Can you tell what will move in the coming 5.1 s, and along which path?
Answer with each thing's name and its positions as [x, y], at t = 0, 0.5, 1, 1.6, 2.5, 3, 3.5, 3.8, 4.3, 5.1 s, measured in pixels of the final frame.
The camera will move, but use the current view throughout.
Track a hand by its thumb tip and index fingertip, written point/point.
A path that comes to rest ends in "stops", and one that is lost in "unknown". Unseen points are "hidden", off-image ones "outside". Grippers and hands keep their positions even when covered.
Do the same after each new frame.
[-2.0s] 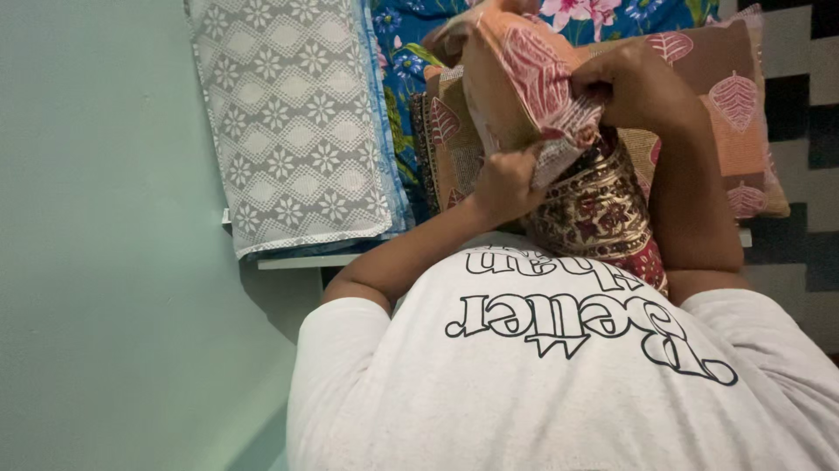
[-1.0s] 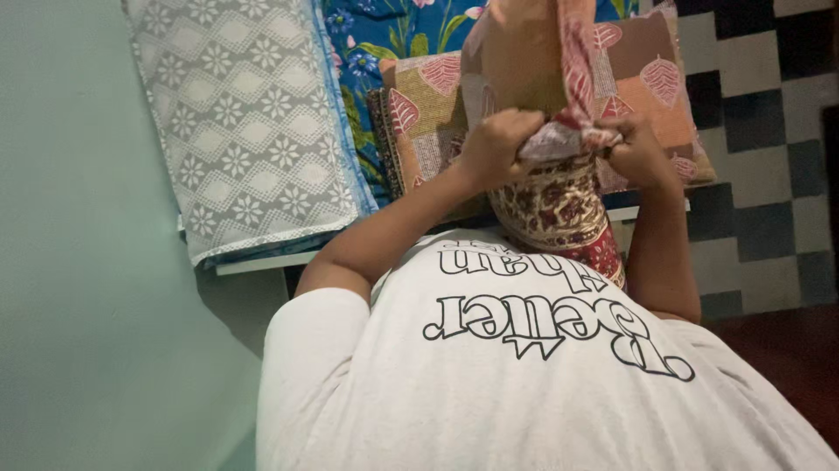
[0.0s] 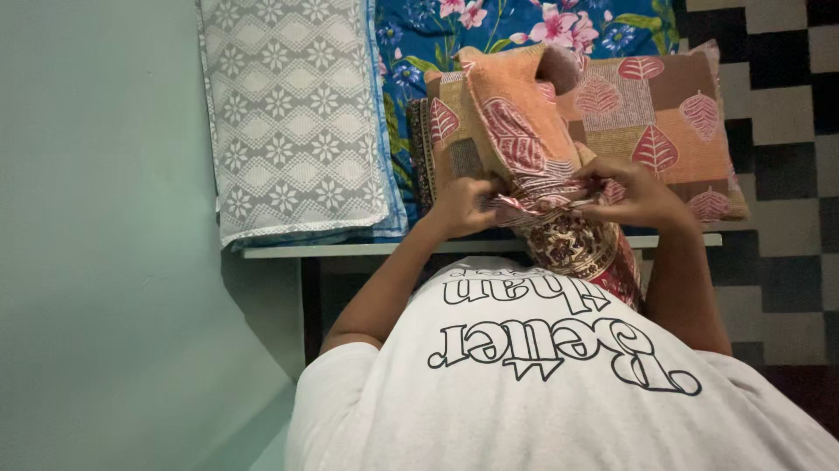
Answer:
orange and pink leaf-print pillowcase: [522, 133] [507, 129] [500, 100] [506, 95] [523, 113] [530, 116] [538, 127] [601, 126] [719, 94] [574, 79]
red and cream floral-striped pillow: [583, 251] [582, 245] [584, 213] [600, 210] [617, 221] [616, 226] [638, 245] [666, 265] [702, 255] [640, 168]
left hand: [513, 217]/[505, 192] [435, 77]/[451, 86] outside [501, 111]/[499, 111] [511, 166]/[491, 138] [523, 203]/[505, 176] [530, 209]/[543, 202] [563, 206]/[586, 200] [621, 165]/[644, 158] [537, 130]/[514, 114]
right hand: [579, 214]/[572, 180] [565, 209]/[558, 171] [570, 171]/[568, 140] [587, 147]/[583, 120] [578, 125]/[600, 132] [599, 140]/[613, 155] [632, 159]/[620, 161] [719, 193]/[692, 193] [810, 161]/[808, 139] [610, 128]/[589, 74]

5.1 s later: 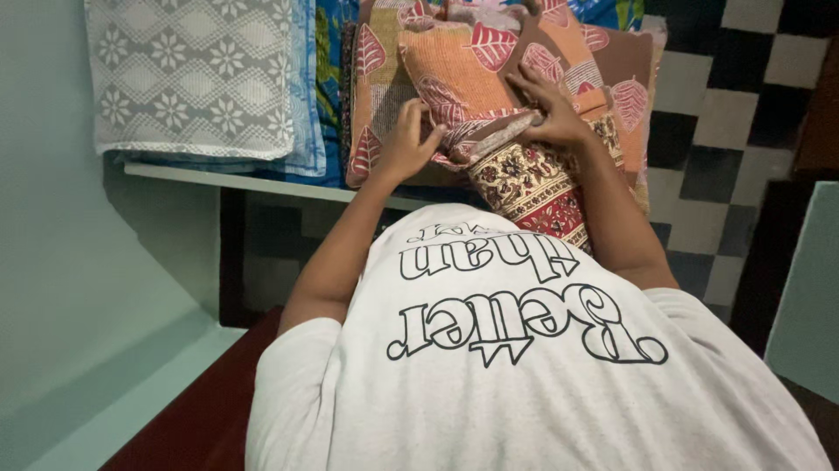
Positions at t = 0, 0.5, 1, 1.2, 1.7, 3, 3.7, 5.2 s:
orange and pink leaf-print pillowcase: [492, 79] [483, 89] [462, 91] [460, 95] [440, 95] [509, 28] [442, 15] outside
red and cream floral-striped pillow: [535, 190] [527, 193] [522, 197] [521, 200] [531, 194] [615, 182] [546, 173] [483, 141]
left hand: [444, 127]/[424, 102] [428, 113]/[425, 109] [389, 65]/[401, 66] [365, 45]/[384, 54] [297, 26]/[312, 25] [437, 64]/[403, 24] [473, 144]/[406, 37] [388, 61]/[387, 20]
right hand: [517, 141]/[509, 75] [518, 133]/[514, 86] [520, 111]/[529, 59] [524, 92]/[533, 72] [576, 111]/[573, 133] [578, 127]/[608, 111] [536, 185]/[578, 152] [493, 65]/[490, 47]

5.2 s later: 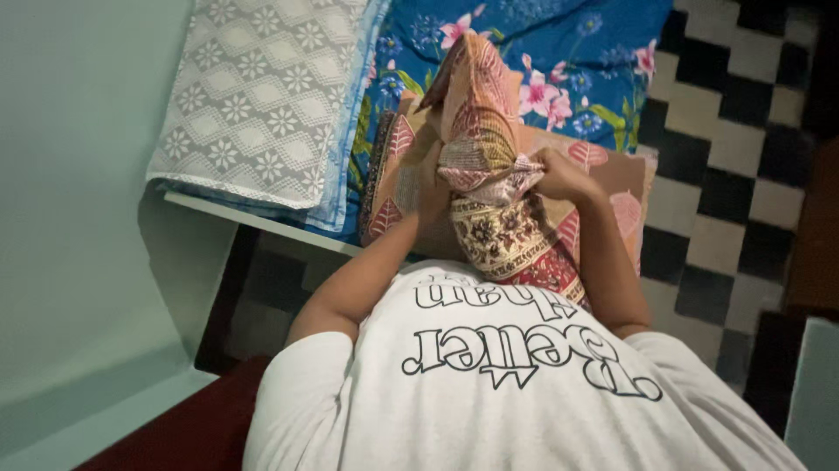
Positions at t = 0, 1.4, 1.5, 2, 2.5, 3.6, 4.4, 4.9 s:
orange and pink leaf-print pillowcase: [478, 120] [568, 117] [561, 110] [508, 90] [511, 110] [501, 96] [485, 127] [475, 142]
red and cream floral-striped pillow: [514, 242] [559, 250] [560, 244] [526, 218] [539, 229] [527, 214] [528, 237] [508, 255]
left hand: [447, 169]/[447, 138] [544, 147]/[553, 60] [528, 141]/[536, 66] [458, 97]/[460, 79] [474, 159]/[483, 142] [473, 146]/[457, 113] [461, 181]/[455, 178] [435, 141]/[436, 123]
right hand: [527, 184]/[525, 170] [590, 203]/[584, 185] [592, 162]/[595, 153] [537, 114]/[539, 105] [560, 119]/[570, 107] [539, 68]/[540, 58] [525, 107]/[532, 111] [518, 203]/[511, 195]

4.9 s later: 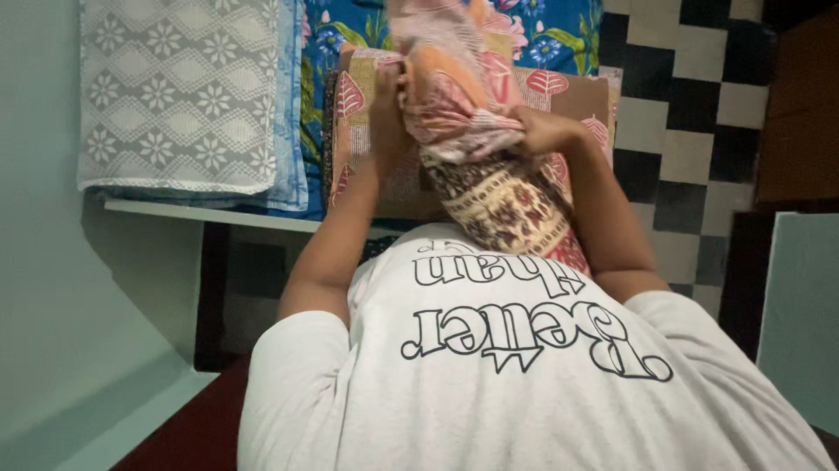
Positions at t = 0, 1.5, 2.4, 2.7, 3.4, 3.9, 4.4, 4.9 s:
orange and pink leaf-print pillowcase: [452, 92] [488, 81] [492, 65] [480, 67] [475, 72] [483, 55] [486, 65] [488, 63]
red and cream floral-striped pillow: [505, 209] [527, 211] [531, 203] [521, 203] [514, 194] [518, 169] [522, 182] [525, 184]
left hand: [409, 99]/[406, 78] [456, 148]/[458, 101] [459, 110]/[449, 78] [444, 97]/[440, 77] [438, 101]/[436, 71] [441, 88]/[438, 57] [440, 96]/[441, 52] [445, 86]/[451, 64]
right hand: [507, 151]/[498, 143] [552, 154]/[535, 136] [546, 89]/[539, 71] [515, 83]/[509, 58] [502, 86]/[503, 63] [511, 69]/[514, 44] [510, 68]/[512, 56] [526, 63]/[527, 56]

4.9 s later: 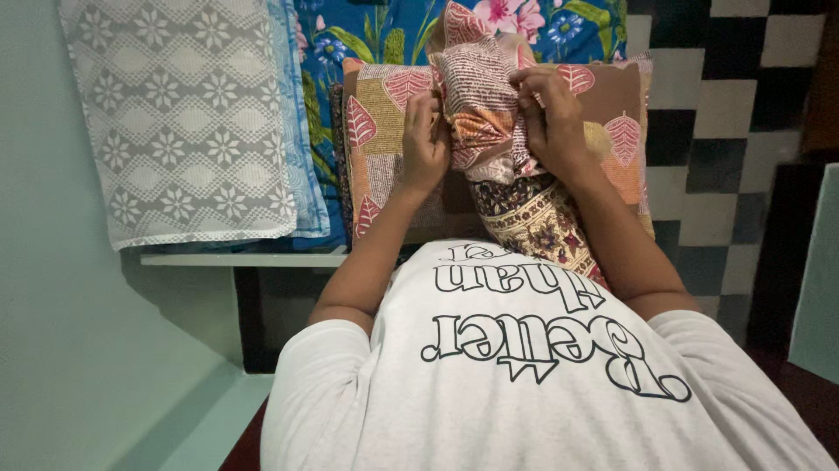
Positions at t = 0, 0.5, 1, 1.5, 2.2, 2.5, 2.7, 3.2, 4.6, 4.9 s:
orange and pink leaf-print pillowcase: [482, 98] [490, 109] [487, 106] [452, 104] [460, 97] [469, 102] [471, 101] [461, 104] [441, 109] [431, 109]
red and cream floral-striped pillow: [535, 222] [540, 227] [539, 223] [518, 215] [522, 208] [525, 210] [526, 209] [516, 208] [498, 200] [496, 200]
left hand: [440, 121]/[443, 100] [455, 147]/[462, 126] [458, 132]/[461, 125] [420, 120]/[415, 111] [425, 138]/[426, 120] [420, 141]/[422, 121] [423, 142]/[428, 115] [408, 115]/[415, 88] [405, 57]/[406, 45] [380, 76]/[373, 58]
right hand: [524, 96]/[525, 92] [528, 92]/[531, 89] [529, 126]/[525, 120] [478, 113]/[477, 103] [494, 74]/[496, 65] [503, 104]/[496, 93] [510, 110]/[502, 102] [501, 111]/[493, 97] [460, 83]/[465, 79] [450, 81]/[460, 83]

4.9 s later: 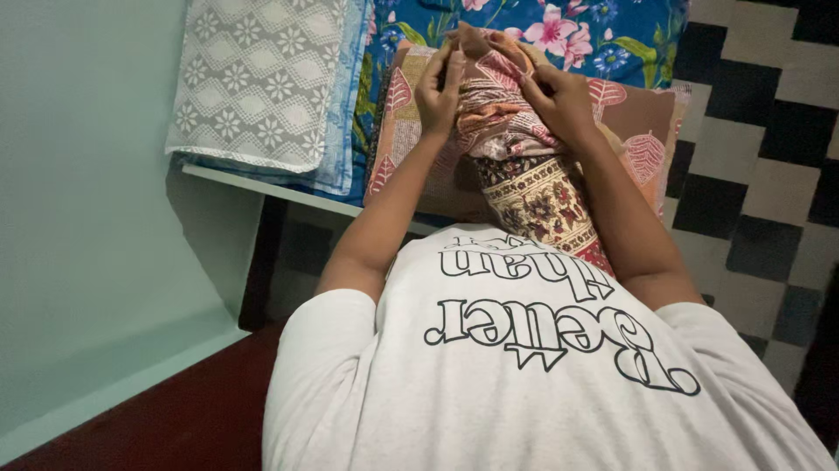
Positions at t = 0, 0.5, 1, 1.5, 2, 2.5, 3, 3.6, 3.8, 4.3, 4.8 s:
orange and pink leaf-print pillowcase: [502, 98] [500, 109] [501, 137] [485, 142] [521, 126] [568, 110] [556, 69] [556, 69] [556, 69] [580, 62] [552, 84]
red and cream floral-striped pillow: [537, 207] [537, 220] [555, 244] [533, 255] [530, 270] [567, 258] [580, 224] [556, 230] [548, 222] [579, 239] [577, 298]
left hand: [458, 62]/[456, 45] [455, 115]/[432, 88] [470, 167]/[465, 152] [435, 165]/[429, 155] [404, 148]/[409, 110] [522, 157]/[524, 118] [476, 178]/[491, 140] [481, 167]/[523, 114] [484, 176]/[518, 115] [483, 170]/[503, 125] [543, 108]/[527, 53]
right hand: [524, 81]/[532, 87] [557, 98]/[590, 51] [587, 168]/[577, 179] [587, 196]/[578, 209] [670, 190]/[675, 202] [522, 228]/[536, 254] [521, 192]/[559, 167] [621, 169]/[650, 179] [650, 167]/[641, 192] [669, 175]/[675, 205] [563, 264]/[595, 247]

